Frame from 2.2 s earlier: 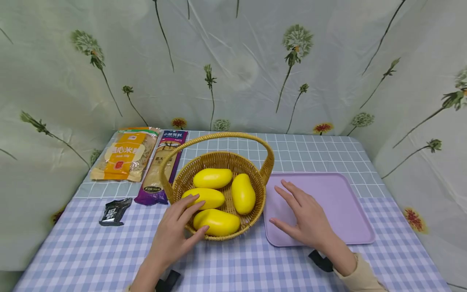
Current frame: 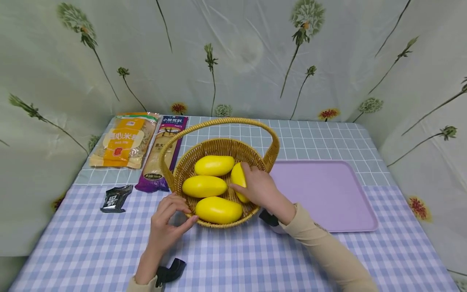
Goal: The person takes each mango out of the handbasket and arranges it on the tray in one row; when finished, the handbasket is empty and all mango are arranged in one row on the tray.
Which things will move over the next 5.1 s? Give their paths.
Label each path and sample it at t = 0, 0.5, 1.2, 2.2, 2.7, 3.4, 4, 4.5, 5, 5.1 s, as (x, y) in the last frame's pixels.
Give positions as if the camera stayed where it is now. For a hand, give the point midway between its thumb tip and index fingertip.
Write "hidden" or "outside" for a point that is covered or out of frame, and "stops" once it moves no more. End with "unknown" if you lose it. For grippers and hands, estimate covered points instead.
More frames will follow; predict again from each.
yellow mango: (239, 182) (238, 181) (234, 177) (247, 180) (276, 179) (292, 184) (290, 191) stops
right hand: (235, 176) (232, 174) (229, 173) (247, 179) (280, 175) (295, 179) (289, 184) stops

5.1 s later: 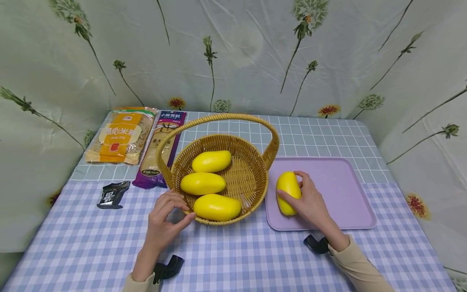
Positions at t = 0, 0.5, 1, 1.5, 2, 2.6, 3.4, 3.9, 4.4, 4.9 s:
right hand: (286, 183) (286, 182) (286, 182) (290, 182) (282, 184) (250, 184) (218, 197) (215, 204) stops

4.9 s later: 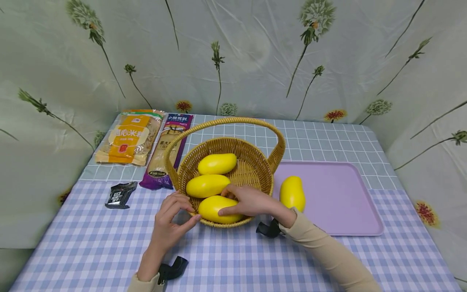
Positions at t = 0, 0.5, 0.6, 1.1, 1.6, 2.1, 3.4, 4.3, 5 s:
yellow mango: (220, 209) (221, 209) (221, 209) (221, 207) (226, 202) (233, 195) (284, 190) (317, 182) (322, 189)
right hand: (218, 206) (217, 206) (217, 206) (217, 205) (220, 197) (228, 189) (285, 184) (319, 176) (327, 182)

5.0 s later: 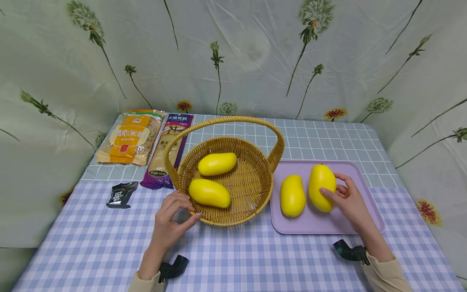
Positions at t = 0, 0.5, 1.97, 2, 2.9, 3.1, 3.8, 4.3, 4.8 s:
right hand: (327, 181) (324, 186) (320, 190) (320, 190) (322, 190) (326, 188) (329, 184) (317, 185) (297, 183)

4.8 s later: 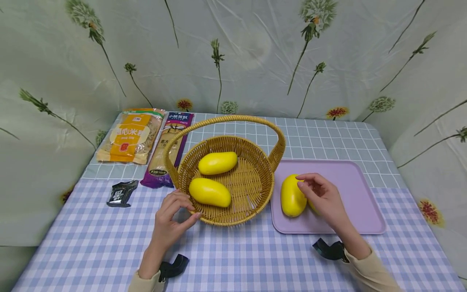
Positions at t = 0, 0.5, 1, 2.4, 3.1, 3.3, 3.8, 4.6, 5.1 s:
yellow mango: (210, 192) (210, 192) (210, 192) (210, 192) (209, 193) (209, 192) (211, 193) (218, 190) (220, 189)
right hand: (298, 183) (277, 181) (251, 179) (210, 183) (201, 189) (200, 189) (201, 191) (208, 188) (210, 188)

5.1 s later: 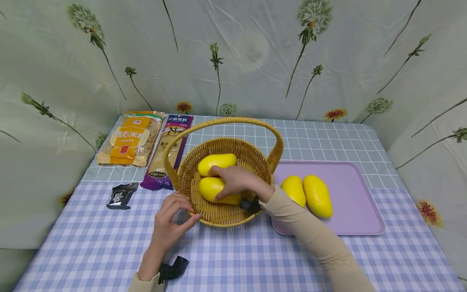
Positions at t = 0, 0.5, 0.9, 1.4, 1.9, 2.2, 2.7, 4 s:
yellow mango: (219, 191) (221, 188) (225, 182) (235, 181) (259, 183) (276, 186) (310, 181) (343, 183)
right hand: (209, 189) (211, 186) (216, 181) (228, 178) (257, 181) (277, 183) (314, 176) (346, 175)

